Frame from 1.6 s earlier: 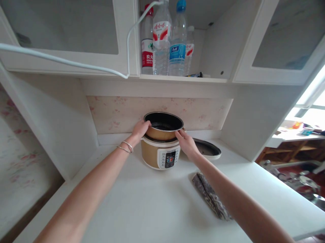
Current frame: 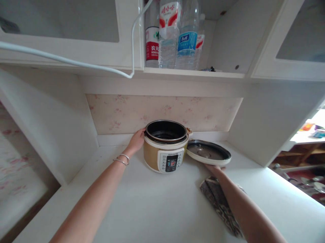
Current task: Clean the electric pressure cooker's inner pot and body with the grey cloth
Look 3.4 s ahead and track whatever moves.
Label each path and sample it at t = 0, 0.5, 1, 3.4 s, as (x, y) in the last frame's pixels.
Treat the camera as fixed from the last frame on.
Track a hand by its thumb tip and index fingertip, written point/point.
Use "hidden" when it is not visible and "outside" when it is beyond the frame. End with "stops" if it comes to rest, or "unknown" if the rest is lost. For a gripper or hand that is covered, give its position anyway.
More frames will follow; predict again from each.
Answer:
white and brown pressure cooker lid: (208, 153) (209, 151) (210, 148) (163, 132)
left hand: (144, 132)/(148, 130) (143, 133)/(146, 130) (143, 133)/(145, 128) (141, 134)/(141, 127)

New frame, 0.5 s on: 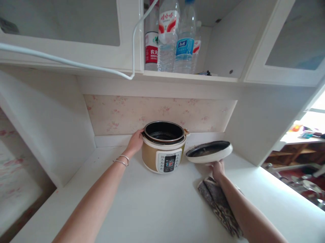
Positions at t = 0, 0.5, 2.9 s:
white and brown pressure cooker lid: (206, 150) (207, 147) (161, 132)

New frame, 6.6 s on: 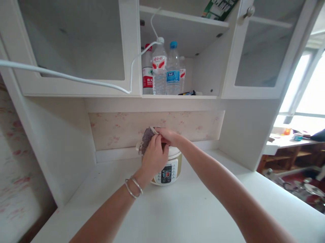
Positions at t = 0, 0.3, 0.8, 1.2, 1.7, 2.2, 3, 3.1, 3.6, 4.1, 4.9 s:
grey cloth: (147, 140) (148, 137) (158, 130) (155, 135) (164, 140) (155, 139) (179, 135) (177, 139) (154, 143) (152, 141) (167, 125)
left hand: (165, 146)/(163, 136) (162, 148)/(154, 136) (155, 130)/(155, 131) (157, 139)/(154, 137) (179, 151)/(179, 149) (157, 146)/(157, 137) (187, 146)/(191, 143) (185, 151)/(192, 148) (159, 147)/(159, 140) (138, 128)/(147, 130) (140, 147)/(142, 142)
right hand: (155, 129)/(154, 133) (178, 146)/(176, 148) (190, 189)/(189, 186) (191, 189)/(191, 187) (190, 194)/(187, 191) (190, 194)/(186, 191) (191, 194)/(187, 192) (192, 194)/(188, 192) (180, 182)/(175, 178) (141, 159)/(142, 144) (170, 125)/(173, 124)

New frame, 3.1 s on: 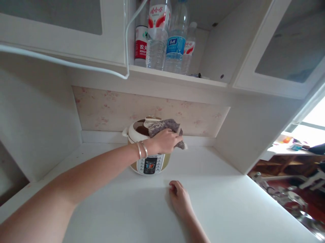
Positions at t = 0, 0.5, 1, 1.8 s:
grey cloth: (167, 129) (136, 129) (135, 127) (162, 112)
left hand: (174, 145)/(183, 142) (144, 136)/(146, 128) (121, 109)/(132, 114) (125, 133)/(129, 127)
right hand: (173, 189)/(169, 186) (161, 177)/(156, 172) (121, 146)/(124, 129) (164, 113)/(168, 112)

